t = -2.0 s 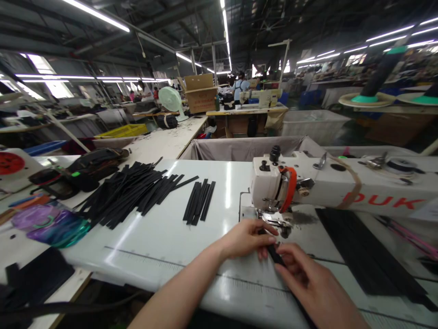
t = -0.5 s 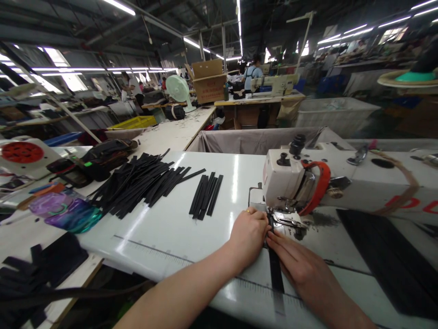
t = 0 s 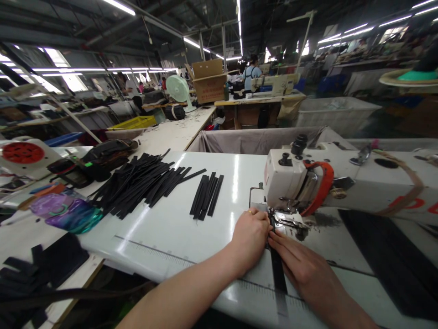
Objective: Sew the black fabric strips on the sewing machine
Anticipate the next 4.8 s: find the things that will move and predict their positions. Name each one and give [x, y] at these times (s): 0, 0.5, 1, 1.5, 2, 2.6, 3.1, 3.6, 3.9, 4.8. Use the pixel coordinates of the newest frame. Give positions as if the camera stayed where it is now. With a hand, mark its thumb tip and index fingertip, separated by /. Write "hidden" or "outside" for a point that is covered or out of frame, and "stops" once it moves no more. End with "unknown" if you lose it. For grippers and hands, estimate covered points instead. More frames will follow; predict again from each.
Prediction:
black fabric strip: [278, 270] [279, 266] [275, 243] [271, 223] [270, 214] [272, 214] [257, 205] [245, 217] [268, 250] [276, 249]
left hand: [271, 225]/[268, 231] [270, 223]/[271, 234] [270, 220]/[272, 226] [270, 221]/[271, 226] [270, 220]/[271, 225] [270, 220]/[270, 226] [253, 202]/[257, 201] [245, 211]/[248, 205] [268, 234]/[267, 227] [271, 225]/[274, 231]
right hand: [286, 254]/[269, 239] [287, 251]/[269, 237] [291, 249]/[277, 253] [290, 240]/[273, 235] [289, 238]/[274, 228] [288, 237]/[273, 228] [288, 240]/[274, 233] [288, 240]/[274, 231] [282, 240]/[271, 232] [285, 238]/[274, 230]

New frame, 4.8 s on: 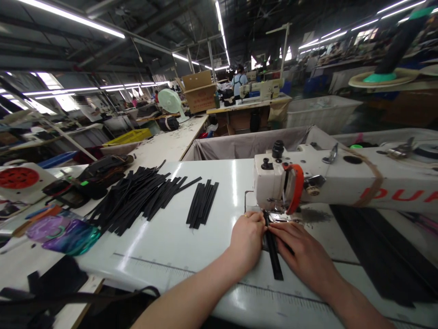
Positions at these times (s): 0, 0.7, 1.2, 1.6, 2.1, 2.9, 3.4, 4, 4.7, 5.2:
black fabric strip: [272, 249] [268, 229] [265, 217] [266, 216] [266, 216] [267, 216] [267, 217] [259, 210] [236, 203] [252, 222]
left hand: [267, 226]/[270, 232] [266, 224]/[268, 230] [267, 224]/[268, 229] [267, 225]/[268, 223] [267, 224]/[266, 222] [267, 225]/[267, 224] [266, 223]/[266, 224] [257, 214]/[264, 216] [235, 213]/[237, 206] [263, 230]/[265, 234]
right hand: [279, 238]/[268, 231] [284, 243]/[273, 245] [283, 237]/[269, 228] [283, 237]/[269, 229] [284, 237]/[269, 229] [284, 238]/[270, 229] [284, 238]/[270, 229] [283, 237]/[271, 230] [282, 240]/[271, 234] [276, 263]/[269, 258]

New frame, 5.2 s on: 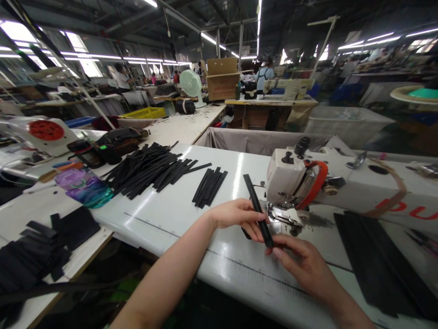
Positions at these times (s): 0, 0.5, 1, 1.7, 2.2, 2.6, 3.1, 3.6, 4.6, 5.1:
black fabric strip: [258, 211] [261, 216] [262, 218] [209, 179] [212, 186] stops
black fabric strip: hidden hidden hidden [374, 256] [359, 251] [275, 259] [271, 263] [271, 258] [269, 238] [268, 220]
left hand: [269, 218]/[268, 224] [273, 225]/[274, 233] [269, 232]/[276, 239] [213, 187]/[208, 185] [265, 216]/[264, 219] [282, 225]/[275, 229] [268, 224]/[264, 223] [268, 222]/[265, 222] [268, 217]/[266, 222] [268, 216]/[267, 221]
right hand: [274, 250]/[267, 245] [276, 255]/[269, 255] [274, 258]/[266, 251] [342, 245]/[336, 238] [357, 260]/[344, 244] unknown

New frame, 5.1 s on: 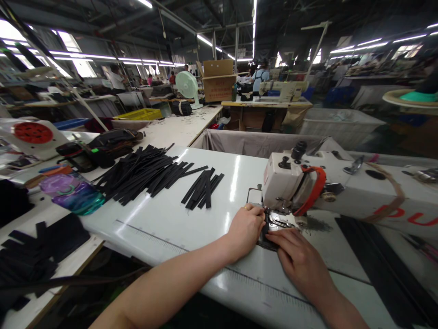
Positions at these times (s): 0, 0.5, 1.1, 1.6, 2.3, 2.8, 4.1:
black fabric strip: [266, 225] [266, 218] [267, 215] [214, 186] [260, 241] [266, 245] [266, 224]
small bunch of black fabric strips: [202, 188] [202, 188] [202, 188] [200, 186] [192, 182] stops
left hand: [266, 220]/[264, 226] [267, 220]/[265, 224] [267, 220]/[264, 225] [222, 193]/[224, 195] [259, 218]/[256, 221] [266, 229]/[262, 230] [266, 222]/[265, 223]
right hand: [280, 243]/[267, 237] [280, 240]/[267, 226] [280, 241]/[267, 226] [280, 241]/[269, 230] [280, 241]/[267, 227] [277, 241]/[266, 230] [282, 244]/[268, 238]

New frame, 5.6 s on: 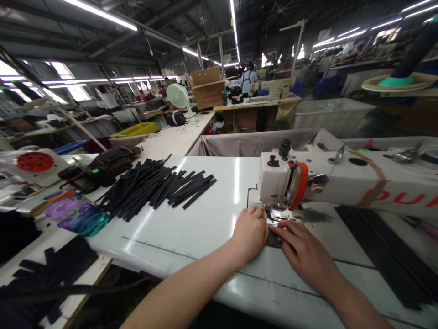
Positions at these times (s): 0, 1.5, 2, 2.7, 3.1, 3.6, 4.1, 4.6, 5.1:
black fabric strip: [268, 212] [214, 195] [208, 203] stops
black fabric strip: hidden [314, 249] [281, 264] [275, 263] [274, 261] [276, 260] [270, 236] [267, 220] [267, 215]
left hand: [266, 222]/[267, 218] [232, 196]/[234, 202] [265, 222]/[264, 215] [267, 223]/[263, 226] [266, 223]/[264, 227] [266, 221]/[265, 224] stops
right hand: [284, 238]/[269, 229] [310, 257]/[310, 245] [285, 247]/[265, 238] [284, 245]/[266, 229] [285, 244]/[266, 230] [283, 241]/[265, 227] [285, 244]/[273, 247] [281, 235]/[269, 229] [281, 234]/[268, 226]

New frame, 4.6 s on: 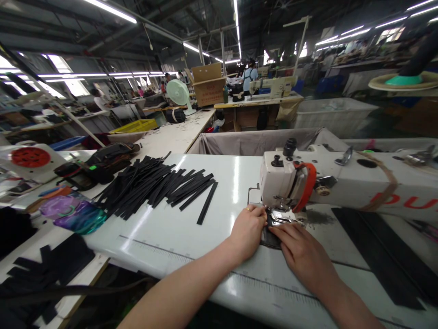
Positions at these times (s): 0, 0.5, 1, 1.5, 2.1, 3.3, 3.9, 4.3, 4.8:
black fabric strip: [268, 221] [268, 215] [268, 215] [258, 201] [274, 247] [273, 243] [269, 224] [269, 214] [269, 213]
left hand: [268, 222]/[268, 223] [267, 222]/[268, 223] [267, 220]/[267, 225] [256, 202]/[257, 200] [269, 230]/[269, 219] [266, 225]/[269, 222] [265, 223]/[270, 222] [267, 224]/[270, 223] [267, 222]/[270, 217]

